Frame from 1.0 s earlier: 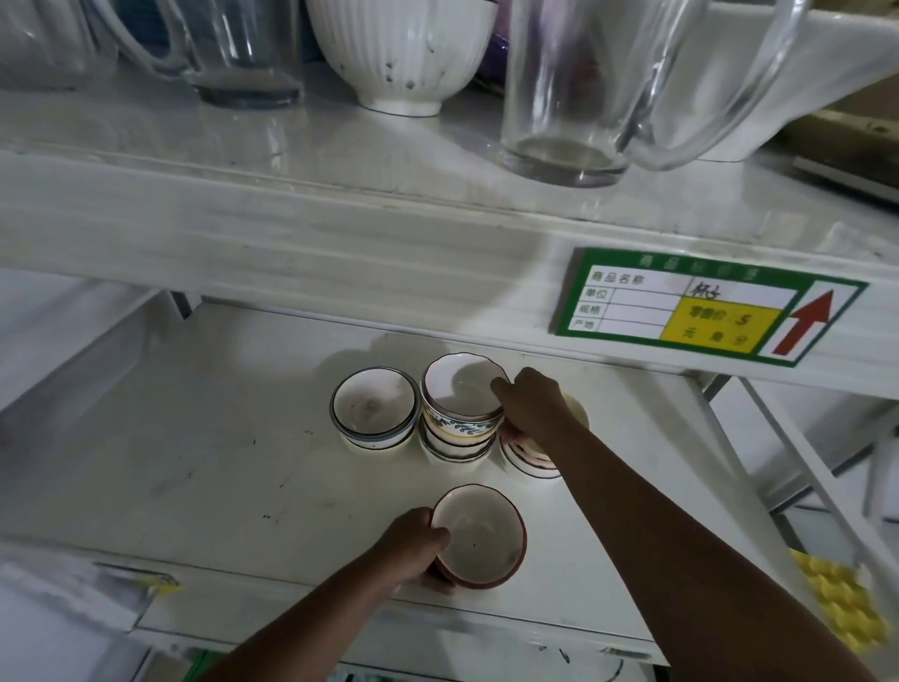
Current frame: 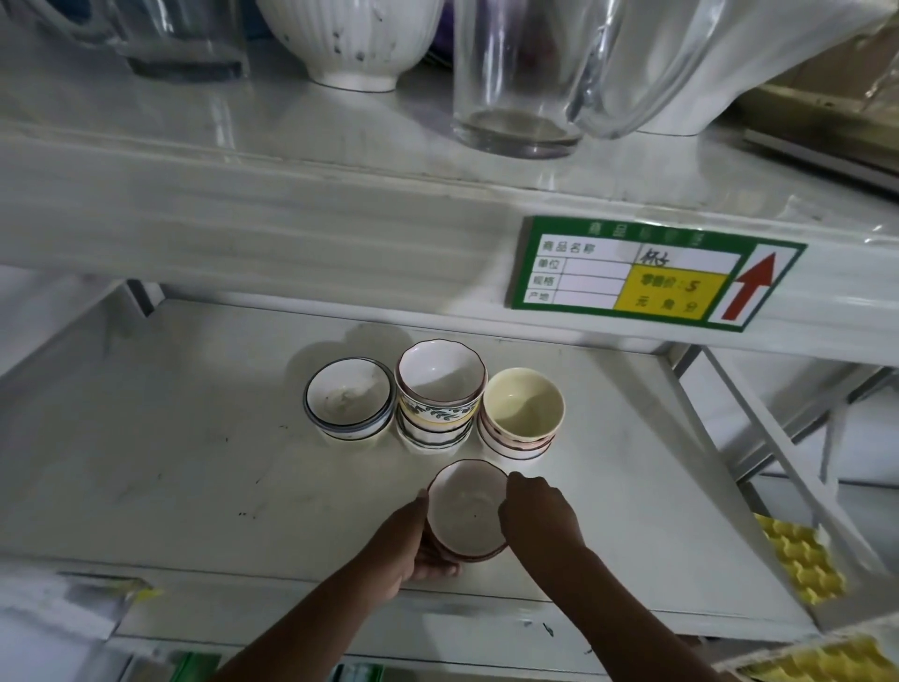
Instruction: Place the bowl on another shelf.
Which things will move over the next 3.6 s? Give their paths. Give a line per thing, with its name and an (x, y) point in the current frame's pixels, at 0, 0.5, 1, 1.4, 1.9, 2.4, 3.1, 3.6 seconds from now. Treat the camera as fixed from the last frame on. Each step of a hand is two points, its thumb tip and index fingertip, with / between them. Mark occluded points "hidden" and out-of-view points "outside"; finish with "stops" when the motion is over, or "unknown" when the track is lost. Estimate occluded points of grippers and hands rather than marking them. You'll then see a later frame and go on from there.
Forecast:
small white bowl with brown rim: (469, 508) (502, 482) (551, 412) (544, 389) (529, 396) stops
small white bowl with brown rim: hidden (463, 518) (409, 474) (339, 374) (343, 376) (346, 383) stops
left hand: (424, 488)/(452, 528) (441, 513)/(451, 516) (369, 463)/(383, 473) (293, 373)/(308, 393) (299, 383)/(310, 414) (305, 391)/(312, 419) (307, 391)/(317, 398) (315, 383)/(320, 394)
right hand: (515, 507)/(512, 504) (550, 492)/(532, 492) (594, 429)/(582, 436) (584, 412)/(574, 419) (571, 417)/(562, 424) (568, 415)/(555, 401) (568, 415)/(556, 393) (565, 408)/(556, 401)

